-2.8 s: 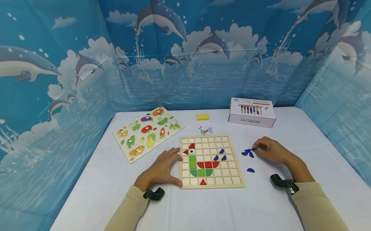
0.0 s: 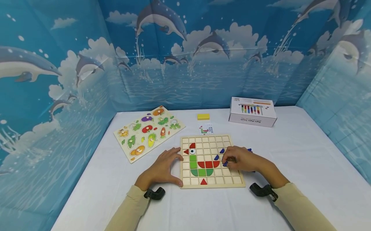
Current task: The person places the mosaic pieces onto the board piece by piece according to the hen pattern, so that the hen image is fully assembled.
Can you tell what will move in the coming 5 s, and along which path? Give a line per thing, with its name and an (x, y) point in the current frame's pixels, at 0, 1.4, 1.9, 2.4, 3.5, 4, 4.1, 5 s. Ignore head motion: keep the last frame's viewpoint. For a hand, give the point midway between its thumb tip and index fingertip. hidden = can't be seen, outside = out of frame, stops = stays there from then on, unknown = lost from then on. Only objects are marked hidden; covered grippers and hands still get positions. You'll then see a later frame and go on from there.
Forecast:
right hand: (230, 165) (231, 166) (232, 162) (254, 147) stops

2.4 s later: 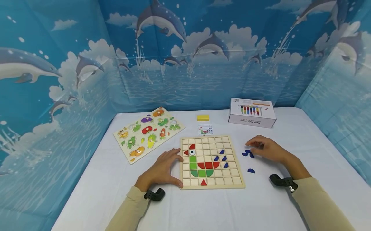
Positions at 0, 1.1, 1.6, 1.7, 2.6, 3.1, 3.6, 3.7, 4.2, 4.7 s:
blue semicircle mosaic piece: (248, 151) (247, 150) (247, 150) (247, 150) (247, 149) (247, 149) (239, 147) (238, 147) (231, 150) (228, 150)
right hand: (253, 148) (256, 149) (253, 151) (254, 150) (255, 150) (254, 150) (246, 149) (245, 149) (238, 150) (236, 151)

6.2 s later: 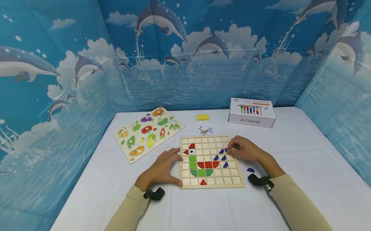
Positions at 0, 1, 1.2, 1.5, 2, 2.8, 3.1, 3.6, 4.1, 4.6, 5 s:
blue semicircle mosaic piece: (251, 156) (251, 156) (251, 156) (251, 156) (251, 156) (251, 155) (251, 155) (251, 155) (248, 154) (241, 152) (232, 155)
right hand: (234, 151) (239, 148) (245, 148) (254, 150) (256, 157) (258, 158) (258, 158) (258, 157) (256, 156) (248, 154) (239, 157)

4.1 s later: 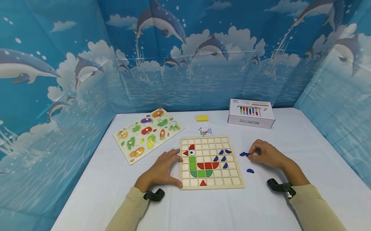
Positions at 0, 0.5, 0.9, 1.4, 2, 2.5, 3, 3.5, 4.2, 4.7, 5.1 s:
blue semicircle mosaic piece: (248, 155) (240, 153) (232, 156) stops
right hand: (255, 156) (248, 155) (238, 158) (236, 159) (236, 159) (237, 159) (244, 152) (249, 156) stops

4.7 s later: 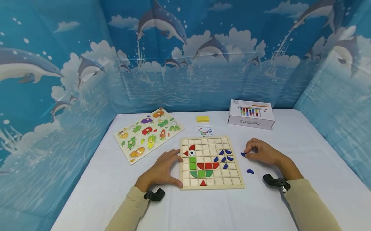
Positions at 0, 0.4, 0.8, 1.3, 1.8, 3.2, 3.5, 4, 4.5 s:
blue semicircle mosaic piece: (243, 154) (243, 155) (239, 158) (233, 163) (231, 165) stops
right hand: (251, 155) (251, 156) (247, 159) (241, 165) (239, 166) (240, 167) (240, 167) (240, 166) (249, 170)

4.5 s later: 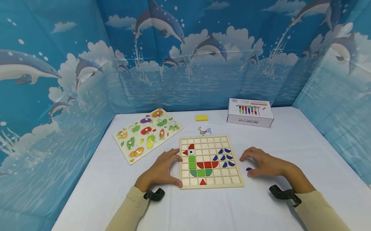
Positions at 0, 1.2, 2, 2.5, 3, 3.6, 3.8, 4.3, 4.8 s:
blue semicircle mosaic piece: (249, 169) (245, 165) (243, 163) (243, 164) (239, 165) (234, 169) (232, 170) stops
right hand: (248, 169) (253, 166) (249, 165) (250, 165) (246, 167) (241, 171) stops

